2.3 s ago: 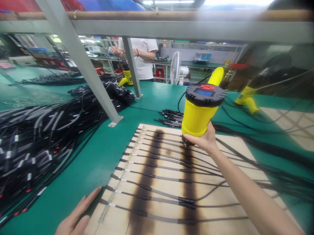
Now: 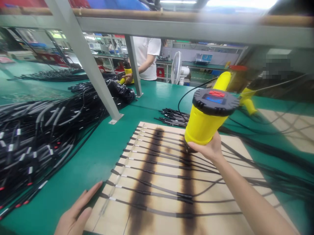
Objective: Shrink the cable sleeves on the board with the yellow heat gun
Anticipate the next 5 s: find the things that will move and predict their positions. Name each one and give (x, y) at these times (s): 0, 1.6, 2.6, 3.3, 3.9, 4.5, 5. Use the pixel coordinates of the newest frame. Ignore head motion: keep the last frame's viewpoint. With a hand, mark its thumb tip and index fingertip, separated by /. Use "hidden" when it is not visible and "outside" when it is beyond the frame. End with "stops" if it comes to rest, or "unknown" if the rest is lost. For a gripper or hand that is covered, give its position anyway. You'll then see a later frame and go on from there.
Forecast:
yellow heat gun: (206, 120) (212, 122) (208, 128) (214, 128) (213, 128) (208, 131) (216, 127)
right hand: (187, 143)/(198, 125) (191, 143)/(200, 127) (188, 152)/(197, 133) (191, 151)/(200, 133) (189, 151)/(198, 133) (186, 157)/(196, 137) (193, 156)/(201, 136)

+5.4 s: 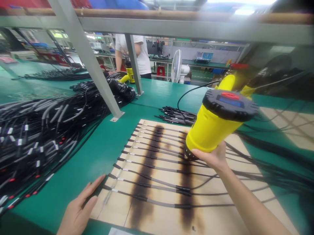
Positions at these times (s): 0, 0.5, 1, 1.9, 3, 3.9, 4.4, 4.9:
yellow heat gun: (214, 125) (215, 123) (215, 120) (214, 126) (218, 127) (221, 131) (219, 122) (210, 145)
right hand: (191, 149)/(199, 131) (191, 148)/(200, 130) (191, 146)/(200, 129) (192, 156)/(201, 135) (193, 153)/(202, 134) (192, 154)/(201, 136) (193, 152)/(203, 134) (185, 177)/(191, 154)

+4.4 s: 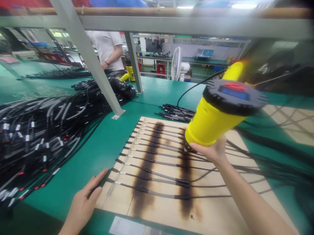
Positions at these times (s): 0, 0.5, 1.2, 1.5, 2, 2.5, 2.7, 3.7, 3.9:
yellow heat gun: (216, 118) (207, 139) (215, 132) (215, 130) (222, 139) (220, 131) (221, 138) (217, 147) (224, 151)
left hand: (100, 187)/(104, 172) (101, 187)/(105, 172) (101, 187)/(106, 171) (101, 187)/(106, 171) (102, 187)/(106, 172) (102, 187)/(106, 172) (102, 187)/(106, 172) (157, 172)/(158, 174) (157, 171)/(159, 172)
right hand: (191, 147)/(201, 130) (183, 169)/(190, 149) (191, 163)/(199, 144) (191, 161)/(199, 144) (192, 165)/(198, 149) (193, 161)/(201, 146) (192, 164)/(199, 148) (182, 183)/(187, 170) (187, 184)/(193, 170)

